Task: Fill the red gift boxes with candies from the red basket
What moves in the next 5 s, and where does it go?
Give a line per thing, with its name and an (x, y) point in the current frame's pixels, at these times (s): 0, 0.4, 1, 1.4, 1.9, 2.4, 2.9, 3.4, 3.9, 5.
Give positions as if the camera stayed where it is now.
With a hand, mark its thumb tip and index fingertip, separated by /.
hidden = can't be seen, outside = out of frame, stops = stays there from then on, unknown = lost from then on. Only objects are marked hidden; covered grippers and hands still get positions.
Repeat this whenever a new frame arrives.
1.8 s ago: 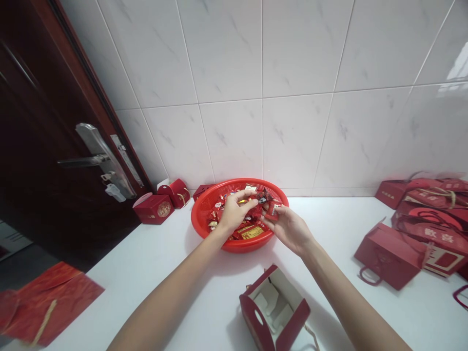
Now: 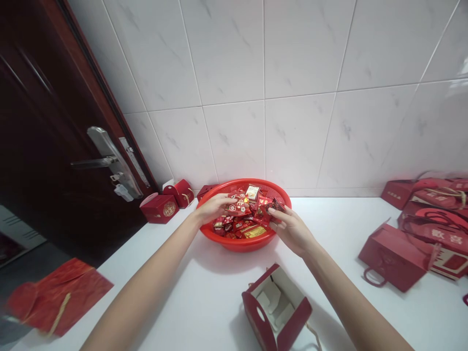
red gift box with rope handles: (276, 310) (276, 310) (276, 310) (276, 310) (276, 310) (276, 310) (276, 310) (276, 310) (276, 310) (278, 319)
bunch of dark red wrapped candies: (275, 207) (275, 206) (274, 206) (274, 206) (277, 207) (270, 208) (269, 209) (272, 208) (272, 208) (299, 240)
red candy packet with gold print: (235, 206) (247, 198) (248, 206) (242, 210) (218, 195) (241, 206) (242, 208) (243, 208) (244, 208) (267, 264)
left hand: (241, 201)/(243, 203) (255, 200)/(253, 191) (248, 209)/(248, 196) (255, 216)/(253, 206) (229, 194)/(223, 190) (251, 208)/(249, 198) (251, 207)/(249, 200) (256, 214)/(253, 207) (256, 212)/(253, 204) (277, 295)/(273, 299)
right hand: (267, 207)/(267, 201) (269, 206)/(268, 200) (269, 206)/(267, 200) (270, 205)/(266, 199) (276, 203)/(275, 200) (266, 209)/(261, 201) (264, 211)/(260, 203) (268, 206)/(264, 201) (268, 207)/(264, 201) (307, 255)/(285, 230)

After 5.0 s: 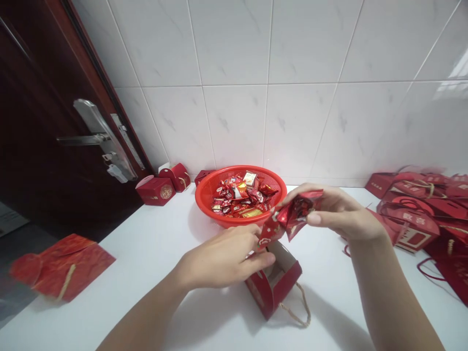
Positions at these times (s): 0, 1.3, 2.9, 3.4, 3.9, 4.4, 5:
red gift box with rope handles: (273, 280) (267, 288) (271, 299) (275, 301) (270, 289) (282, 298) (278, 298)
bunch of dark red wrapped candies: (300, 210) (267, 276) hidden hidden hidden hidden hidden
red candy packet with gold print: (269, 232) (258, 278) hidden hidden hidden hidden hidden
left hand: (277, 257)/(273, 260) (245, 299)/(267, 260) (239, 278)/(254, 239) (263, 265)/(281, 247) (258, 262)/(265, 257) (270, 311)/(279, 281) (267, 293)/(260, 281)
right hand: (307, 220)/(288, 203) (280, 267)/(274, 273) (281, 267)/(279, 293) (298, 319)/(297, 339) (284, 275)/(273, 253) (289, 264)/(280, 243) (287, 268)/(276, 267)

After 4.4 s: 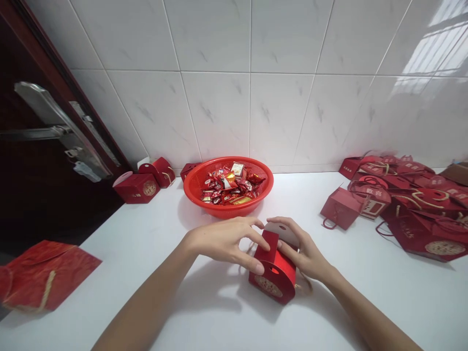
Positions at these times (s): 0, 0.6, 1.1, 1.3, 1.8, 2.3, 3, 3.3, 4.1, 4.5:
red gift box with rope handles: (273, 268) (271, 270) (269, 265) (264, 253) (261, 245) (264, 254) (271, 243) (269, 231) (276, 239) (275, 241)
left hand: (265, 275)/(271, 253) (261, 264)/(254, 256) (273, 242)/(267, 234) (266, 234)/(261, 220) (259, 227)/(251, 216) (252, 214)/(249, 207) (272, 201)/(272, 186) (259, 206)/(257, 193) (274, 233)/(274, 226) (277, 235)/(277, 224)
right hand: (278, 238)/(269, 223) (277, 241)/(267, 243) (274, 236)/(269, 226) (282, 223)/(275, 223) (280, 234)/(276, 220) (291, 225)/(285, 210) (256, 208)/(255, 197) (267, 202)/(262, 192) (264, 218)/(256, 203) (269, 224)/(258, 218)

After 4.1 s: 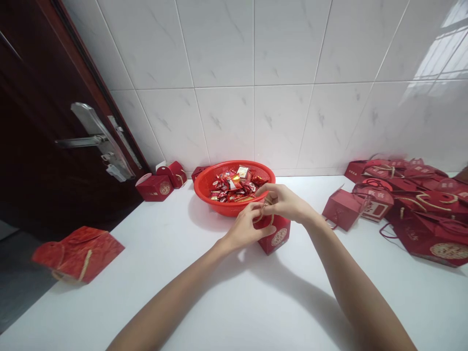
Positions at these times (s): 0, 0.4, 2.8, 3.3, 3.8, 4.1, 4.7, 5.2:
red gift box with gold emblem and white lining: hidden hidden hidden outside outside (166, 260) (232, 256) (234, 266)
right hand: (263, 212)/(256, 199) (267, 219)/(257, 213) (288, 252)/(281, 242) (289, 258)/(282, 251) (289, 260)/(283, 252) (278, 255)/(271, 241) (234, 244)/(237, 251) (229, 246)/(246, 249)

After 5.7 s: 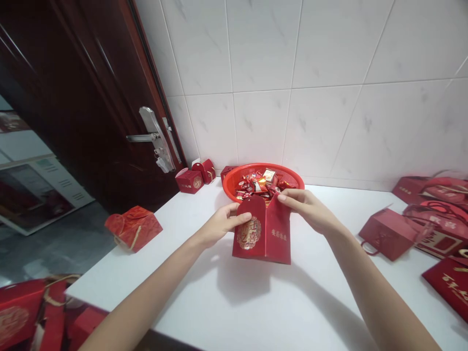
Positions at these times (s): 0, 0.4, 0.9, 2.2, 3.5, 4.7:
red gift box with gold emblem and white lining: (262, 230) (267, 236) (265, 245) (276, 244) stops
left hand: (254, 213)/(254, 212) (259, 222)/(261, 214) (263, 257)/(256, 260) (267, 261)/(266, 236) (248, 186)/(250, 181) (250, 199)/(249, 194)
right hand: (277, 195)/(280, 208) (281, 199)/(284, 214) (281, 244)/(271, 247) (296, 249)/(273, 218) (272, 178)/(274, 184) (272, 180)/(274, 184)

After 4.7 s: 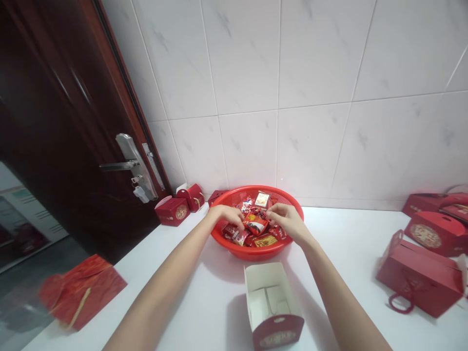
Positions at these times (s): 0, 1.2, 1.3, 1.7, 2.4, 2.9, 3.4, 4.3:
red and white dotted candy packet: hidden hidden hidden (247, 222) (260, 216) (268, 214) (267, 215) (258, 240)
left hand: (241, 234)/(240, 228) (250, 226)/(256, 217) (241, 235)/(248, 226) (251, 213)/(245, 219) (267, 206)/(262, 211) (258, 197)/(252, 206) (246, 218)/(242, 211) (265, 192)/(253, 204)
right hand: (265, 212)/(268, 216) (268, 207)/(278, 213) (268, 209)/(281, 214) (269, 210)/(275, 208) (264, 211)/(268, 212) (262, 220)/(267, 210) (260, 226)/(265, 215) (267, 209)/(271, 207)

